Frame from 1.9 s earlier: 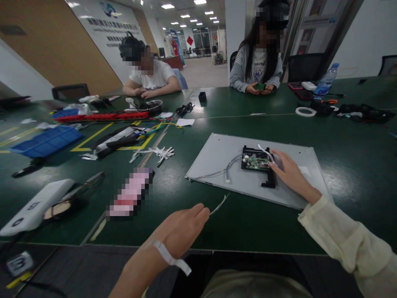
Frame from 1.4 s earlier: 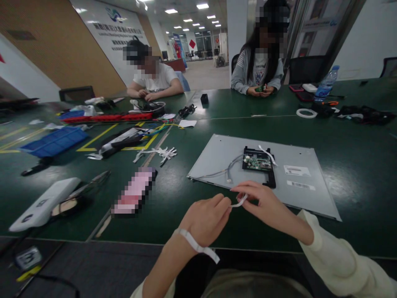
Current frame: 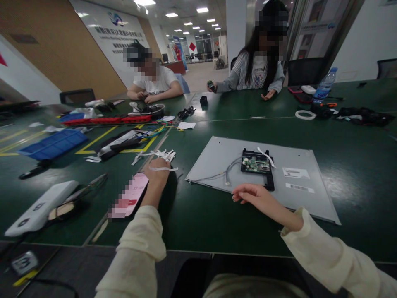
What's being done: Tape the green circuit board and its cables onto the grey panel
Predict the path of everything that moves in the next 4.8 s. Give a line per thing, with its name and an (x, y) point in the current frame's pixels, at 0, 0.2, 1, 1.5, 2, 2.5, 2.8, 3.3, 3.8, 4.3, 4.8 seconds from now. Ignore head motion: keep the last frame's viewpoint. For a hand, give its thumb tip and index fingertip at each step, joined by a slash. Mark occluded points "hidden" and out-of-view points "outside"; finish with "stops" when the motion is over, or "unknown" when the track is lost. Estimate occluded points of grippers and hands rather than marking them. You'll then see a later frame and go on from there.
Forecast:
grey metal panel: (262, 172) (262, 172) (261, 171) (256, 171) (250, 176) (251, 174) (251, 174) (251, 174) (250, 175) (248, 180) (246, 180)
green circuit board in black bracket with cables: (256, 166) (256, 166) (256, 166) (256, 164) (254, 171) (254, 167) (252, 161) (252, 166) (252, 169) (251, 173) (254, 173)
white tape strip: (163, 169) (165, 170) (189, 175) (211, 183) (219, 191) (220, 170) (220, 165) (221, 172) (220, 176) (222, 185) (238, 175)
white tape strip: (266, 156) (266, 156) (266, 156) (265, 154) (261, 159) (263, 158) (257, 152) (261, 155) (261, 157) (261, 161) (260, 162)
left hand: (168, 163)/(165, 167) (167, 162)/(163, 165) (205, 156)/(202, 151) (236, 184)/(232, 161) (243, 189)/(239, 162) (242, 176)/(246, 162) (243, 169)/(246, 156) (241, 172)/(245, 159) (240, 178)/(245, 164) (244, 184)/(246, 167) (253, 166)/(255, 157)
right hand: (239, 194)/(233, 195) (239, 196)/(232, 198) (283, 174)/(282, 162) (282, 177)/(279, 162) (280, 181)/(276, 164) (280, 180)/(275, 167) (280, 180)/(275, 166) (280, 180)/(274, 166) (281, 182)/(274, 167) (280, 186)/(274, 170) (271, 174)/(264, 172)

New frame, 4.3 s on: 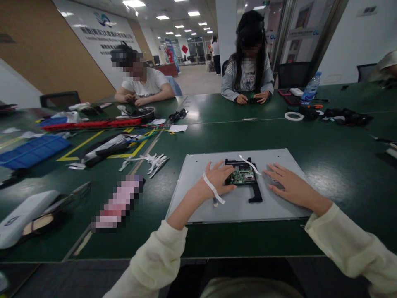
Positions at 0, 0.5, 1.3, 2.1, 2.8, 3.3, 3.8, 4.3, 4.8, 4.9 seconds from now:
white tape strip: (213, 190) (230, 179) (229, 177) (230, 178) (230, 178) (231, 179) (229, 178) (219, 178) (227, 192) (240, 183)
left hand: (235, 187)/(237, 171) (244, 169)/(246, 160) (244, 169)/(243, 157) (244, 169)/(245, 159) (244, 169)/(246, 162) (244, 169)/(245, 162) (244, 168)/(241, 151) (230, 158)/(228, 141) (224, 169)/(224, 155) (219, 173)/(220, 161)
right hand: (271, 188)/(265, 172) (261, 176)/(256, 175) (266, 168)/(260, 166) (265, 174)/(257, 171) (264, 176)/(256, 174) (266, 179)/(255, 176) (271, 177)/(261, 176) (265, 172)/(258, 167) (245, 191)/(246, 191) (256, 186)/(257, 185)

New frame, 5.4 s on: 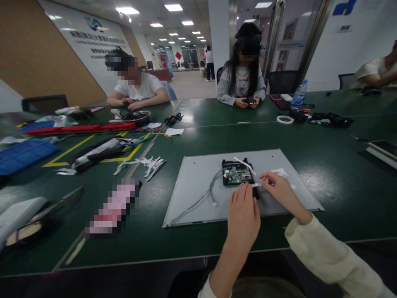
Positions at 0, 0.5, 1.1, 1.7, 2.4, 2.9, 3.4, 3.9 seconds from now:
grey metal panel: (236, 185) (236, 185) (236, 185) (236, 185) (236, 183) (265, 169) (301, 165) (300, 165)
green circuit board in black bracket with cables: (238, 175) (238, 175) (238, 175) (238, 175) (238, 175) (258, 158) (297, 154) (295, 155)
white tape strip: (254, 185) (253, 186) (254, 186) (252, 186) (250, 185) (262, 172) (292, 163) (290, 165)
white tape strip: (245, 164) (245, 164) (245, 164) (245, 164) (245, 164) (267, 152) (307, 149) (305, 150)
left hand: (253, 200)/(254, 186) (261, 206)/(257, 188) (261, 207)/(255, 189) (258, 207)/(251, 189) (252, 207)/(255, 191) (254, 209)/(257, 194) (257, 210)/(260, 194) (258, 211)/(261, 195)
right hand: (261, 182)/(259, 180) (260, 184)/(260, 181) (268, 185)/(264, 179) (264, 201)/(256, 187) (262, 213)/(248, 191) (266, 193)/(262, 175) (287, 176)/(294, 165) (283, 186)/(287, 169)

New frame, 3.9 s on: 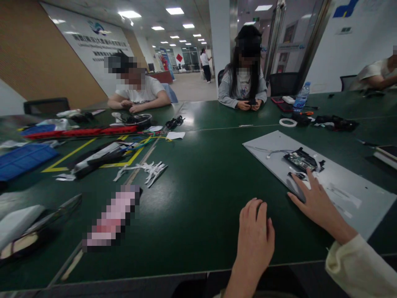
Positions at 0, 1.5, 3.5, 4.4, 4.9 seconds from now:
grey metal panel: (308, 172) (325, 165) (330, 168) stops
green circuit board in black bracket with cables: (302, 161) (321, 156) hidden hidden hidden
white tape strip: (315, 157) (335, 147) (341, 156) stops
left hand: (266, 223)/(268, 205) (264, 226)/(267, 205) (268, 228)/(274, 210) (272, 232)/(278, 219) (274, 232)/(279, 220)
right hand: (290, 194)/(293, 176) (306, 180)/(314, 168) unknown

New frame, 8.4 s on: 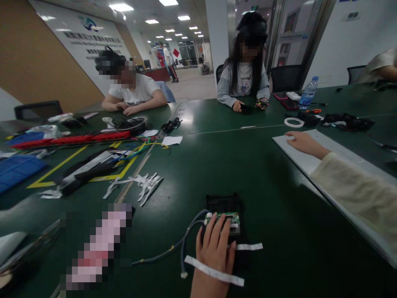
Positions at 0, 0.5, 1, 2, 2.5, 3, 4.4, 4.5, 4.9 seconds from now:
green circuit board in black bracket with cables: (224, 223) (220, 217) (224, 225) (236, 257) stops
white tape roll: (294, 123) (290, 125) (286, 128) (268, 237) (265, 267) (276, 283) (285, 260) (284, 255) (294, 250)
white tape strip: (215, 273) hidden hidden outside outside outside outside outside outside

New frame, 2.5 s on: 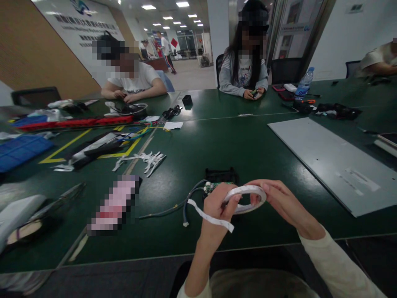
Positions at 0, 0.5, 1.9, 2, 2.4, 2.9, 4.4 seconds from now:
white tape roll: (246, 199) (251, 203) (260, 193) (260, 190) (266, 184) (270, 184) (271, 185)
white tape strip: (211, 219) (214, 209) (227, 231) (229, 227) (227, 244) (231, 254) (224, 256)
left hand: (239, 195)/(241, 196) (250, 201)/(250, 202) (249, 198)/(246, 200) (249, 198)/(244, 194) (250, 205)/(250, 194) (248, 208)/(253, 201) (245, 208)/(253, 206)
right hand: (258, 188)/(244, 186) (265, 208)/(252, 200) (263, 207)/(259, 201) (263, 207)/(261, 201) (265, 209)/(264, 206) (265, 215)/(264, 215) (270, 217)/(263, 220)

